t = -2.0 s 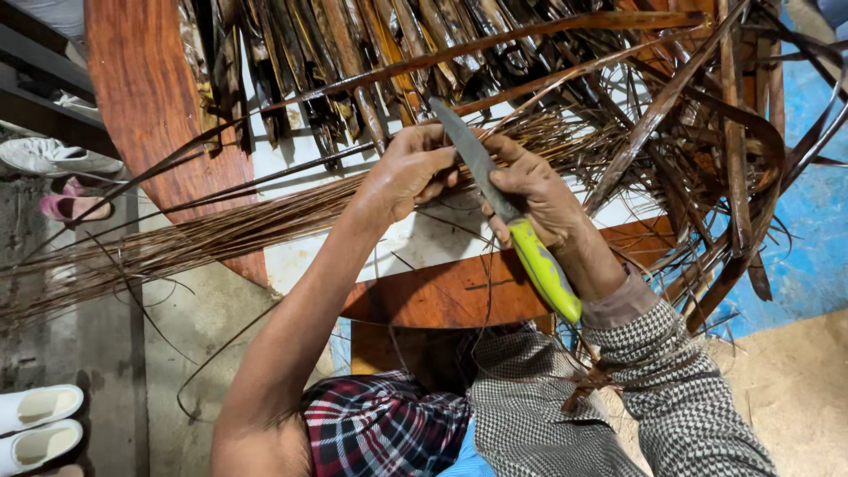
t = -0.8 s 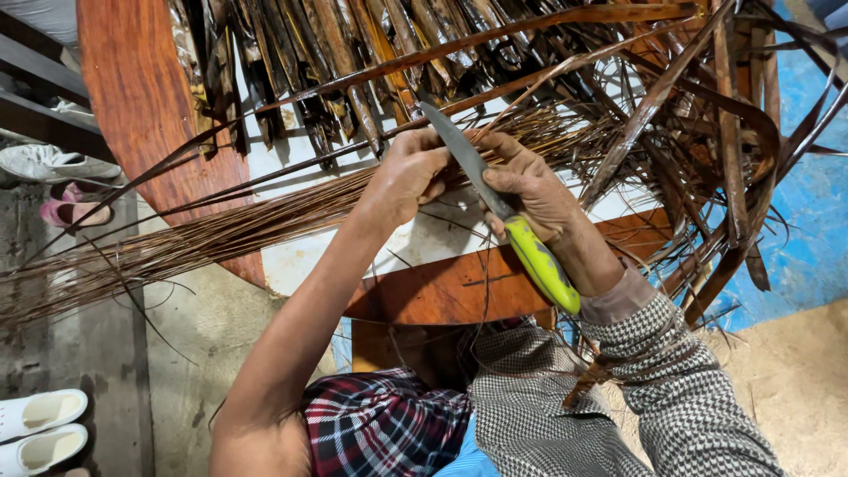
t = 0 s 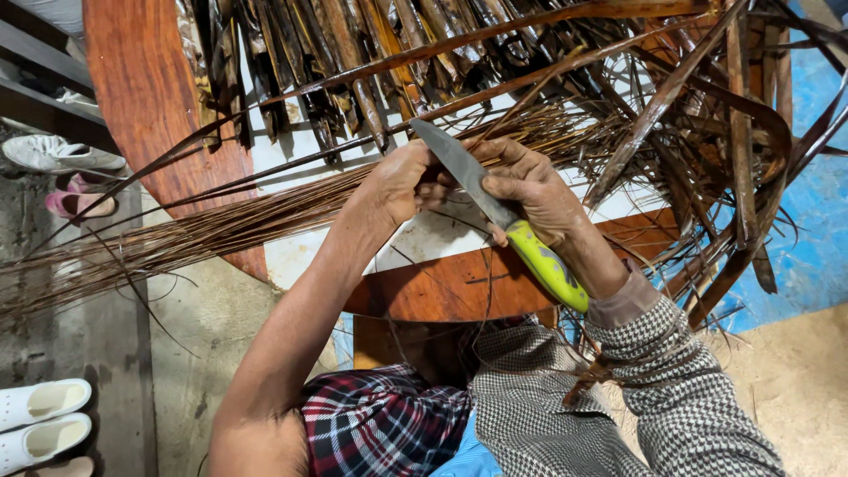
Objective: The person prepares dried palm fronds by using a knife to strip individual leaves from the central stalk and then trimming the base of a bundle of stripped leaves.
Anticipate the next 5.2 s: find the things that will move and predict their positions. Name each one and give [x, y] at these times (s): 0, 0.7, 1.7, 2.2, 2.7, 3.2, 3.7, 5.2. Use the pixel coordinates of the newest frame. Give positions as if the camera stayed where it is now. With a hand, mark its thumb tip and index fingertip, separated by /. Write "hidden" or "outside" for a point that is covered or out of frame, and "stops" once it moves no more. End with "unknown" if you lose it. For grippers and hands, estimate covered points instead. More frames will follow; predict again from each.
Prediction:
knife with yellow-green handle: [505, 219] [541, 178] [542, 172] [507, 216] [532, 186] [510, 208] [534, 187] [519, 197]
thin palm leaf midrib: [448, 162] [466, 157] [462, 132] [458, 149] [477, 151] [462, 156] [440, 143] [496, 122]
left hand: [450, 158]/[450, 156] [455, 167]/[453, 179] [457, 161]/[457, 164] [456, 163]/[468, 155] [468, 169]/[473, 173] [461, 169]/[461, 169] [435, 165]/[437, 169] [505, 110]/[506, 124]
right hand: [481, 184]/[475, 155] [532, 135]/[532, 113] [540, 128]/[542, 118] [489, 179]/[484, 153] [512, 141]/[518, 128] [491, 168]/[488, 141] [523, 143]/[522, 132] [512, 154]/[505, 137]

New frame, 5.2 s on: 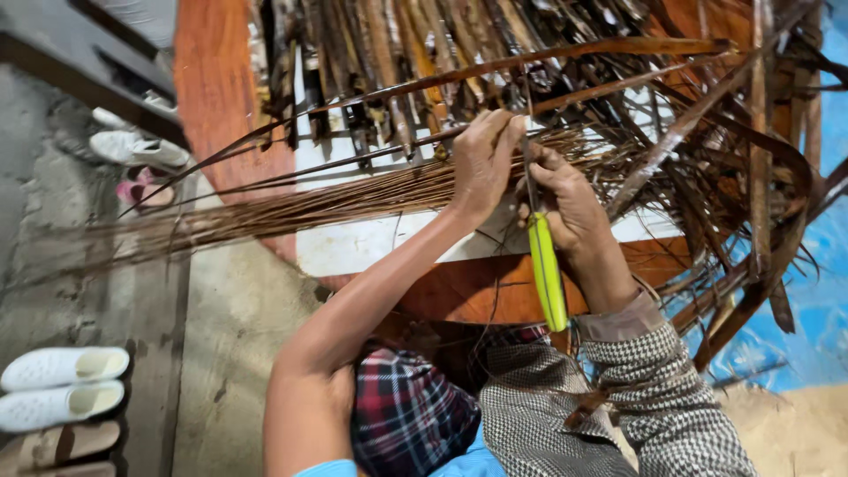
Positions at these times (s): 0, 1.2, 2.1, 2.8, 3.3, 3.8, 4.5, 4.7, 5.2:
knife with yellow-green handle: [535, 205] [544, 205] [525, 230] [521, 234] [527, 234] [538, 227] [536, 225] [527, 234] [539, 223]
thin palm leaf midrib: [517, 133] [469, 126] [497, 168] [494, 172] [493, 184] [496, 182] [502, 172] [493, 175] [509, 181]
left hand: [523, 119]/[525, 133] [470, 110]/[475, 118] [491, 177]/[496, 175] [480, 181]/[473, 187] [482, 186]/[474, 194] [489, 187]/[474, 194] [492, 177]/[496, 161] [498, 182]/[498, 184] [500, 187]/[499, 182]
right hand: [531, 164]/[526, 148] [536, 170]/[518, 171] [526, 202]/[523, 159] [517, 203]/[519, 170] [522, 201]/[525, 174] [533, 190]/[534, 172] [531, 197]/[535, 172] [520, 203]/[526, 174] [521, 212]/[531, 175]

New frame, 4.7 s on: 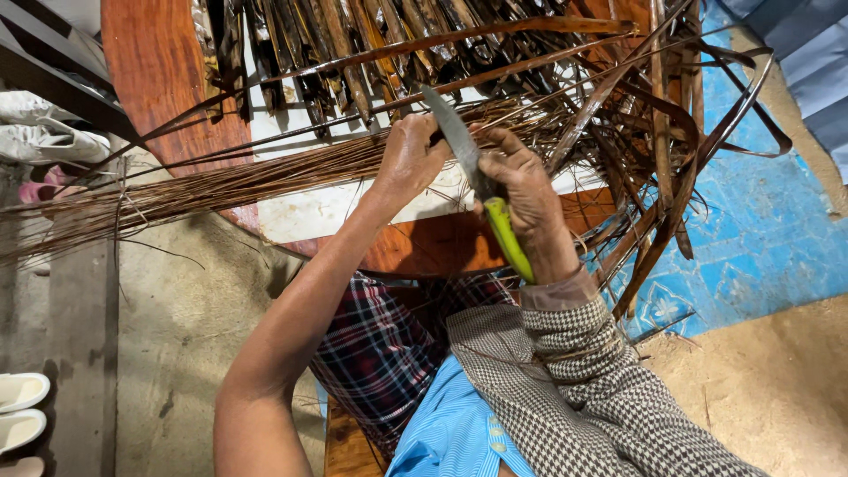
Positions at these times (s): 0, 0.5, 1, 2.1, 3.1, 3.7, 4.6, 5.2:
knife with yellow-green handle: [485, 189] [495, 178] [510, 179] [557, 159] [513, 175] [510, 179] [477, 192] [472, 196]
thin palm leaf midrib: [450, 139] [466, 143] [463, 149] [468, 148] [457, 149] [429, 146] [443, 163] [441, 161]
left hand: [454, 146]/[455, 149] [458, 150]/[456, 146] [454, 159]/[451, 155] [439, 159]/[441, 162] [438, 156]/[436, 160] [401, 146]/[414, 157] [431, 165]/[433, 161] [429, 162]/[433, 160]
right hand: [477, 161]/[480, 135] [479, 169]/[484, 136] [507, 159]/[510, 128] [560, 136]/[564, 123] [511, 151]/[512, 135] [503, 164]/[498, 151] [471, 171]/[467, 153] [468, 177]/[461, 157]

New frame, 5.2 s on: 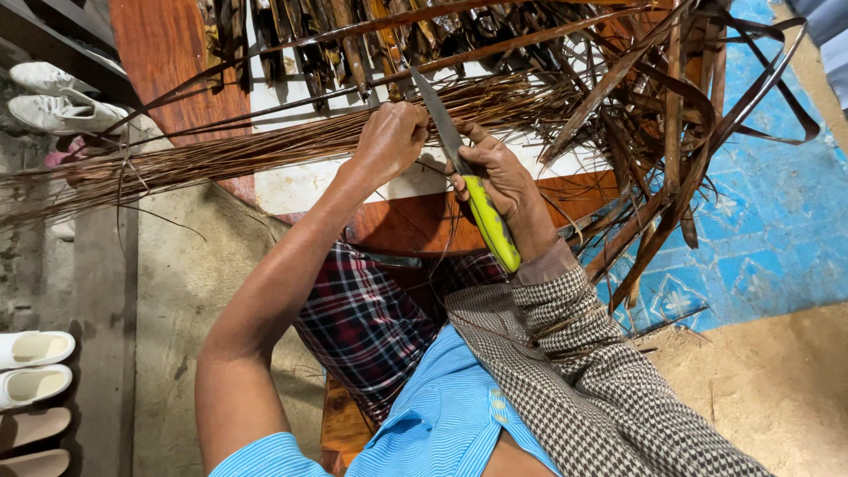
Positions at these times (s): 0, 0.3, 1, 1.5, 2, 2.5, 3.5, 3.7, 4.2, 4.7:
left hand: [423, 133]/[428, 132] [421, 135]/[427, 135] [418, 137]/[422, 138] [416, 137]/[421, 136] [416, 135]/[421, 132] [417, 136]/[416, 135] [413, 136]/[417, 133] [414, 134]/[409, 143] stops

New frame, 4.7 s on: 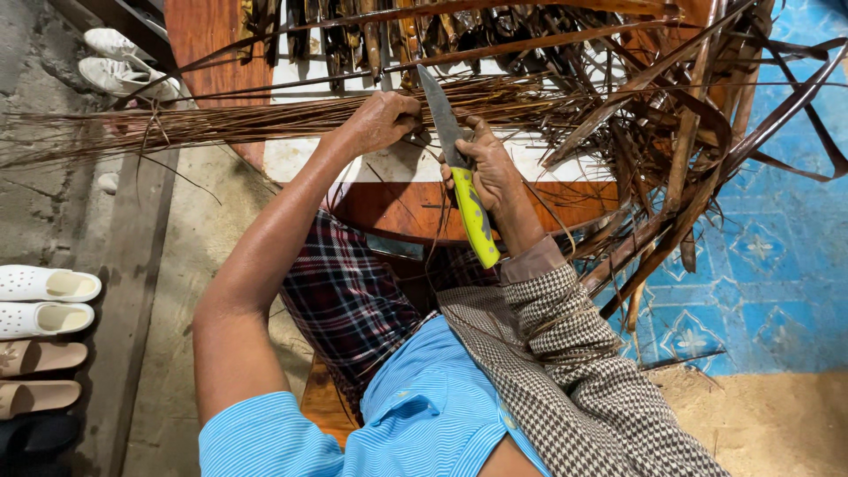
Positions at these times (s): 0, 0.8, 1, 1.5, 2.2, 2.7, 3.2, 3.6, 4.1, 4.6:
left hand: [415, 124]/[411, 129] [414, 125]/[421, 122] [414, 121]/[411, 128] [413, 122]/[415, 127] [409, 122]/[413, 119] [409, 122]/[417, 117] [407, 121]/[412, 118] [409, 122]/[413, 118] [411, 122]/[417, 118] [413, 125]/[423, 117]

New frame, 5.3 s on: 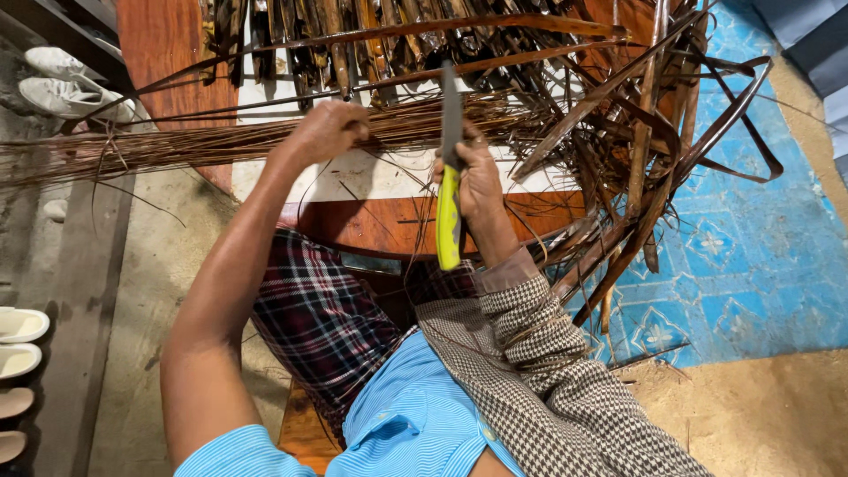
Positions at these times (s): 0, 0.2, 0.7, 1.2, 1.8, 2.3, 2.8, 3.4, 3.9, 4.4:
knife with yellow-green handle: [450, 163] [447, 165] [452, 161] [452, 160] [450, 162] [441, 170] [443, 175] [436, 169] [438, 177] [444, 174]
thin palm leaf midrib: [387, 135] [392, 142] [394, 144] [401, 148] [406, 152] [408, 153] [409, 151] [405, 159] stops
left hand: [359, 133]/[372, 130] [370, 137]/[379, 135] [374, 134]/[380, 132] [382, 136]/[388, 134] [394, 141]/[397, 145] [401, 141]/[403, 141] [399, 144]/[394, 148] [396, 146]/[394, 147] [384, 150]/[390, 148] [377, 145]/[388, 145]
right hand: [458, 142]/[460, 124] [453, 144]/[451, 124] [459, 139]/[461, 123] [460, 140]/[463, 126] [458, 139]/[459, 129] [444, 145]/[446, 132] [443, 147]/[445, 131] [442, 135]/[446, 123] [439, 146]/[439, 132] [443, 149]/[441, 133]

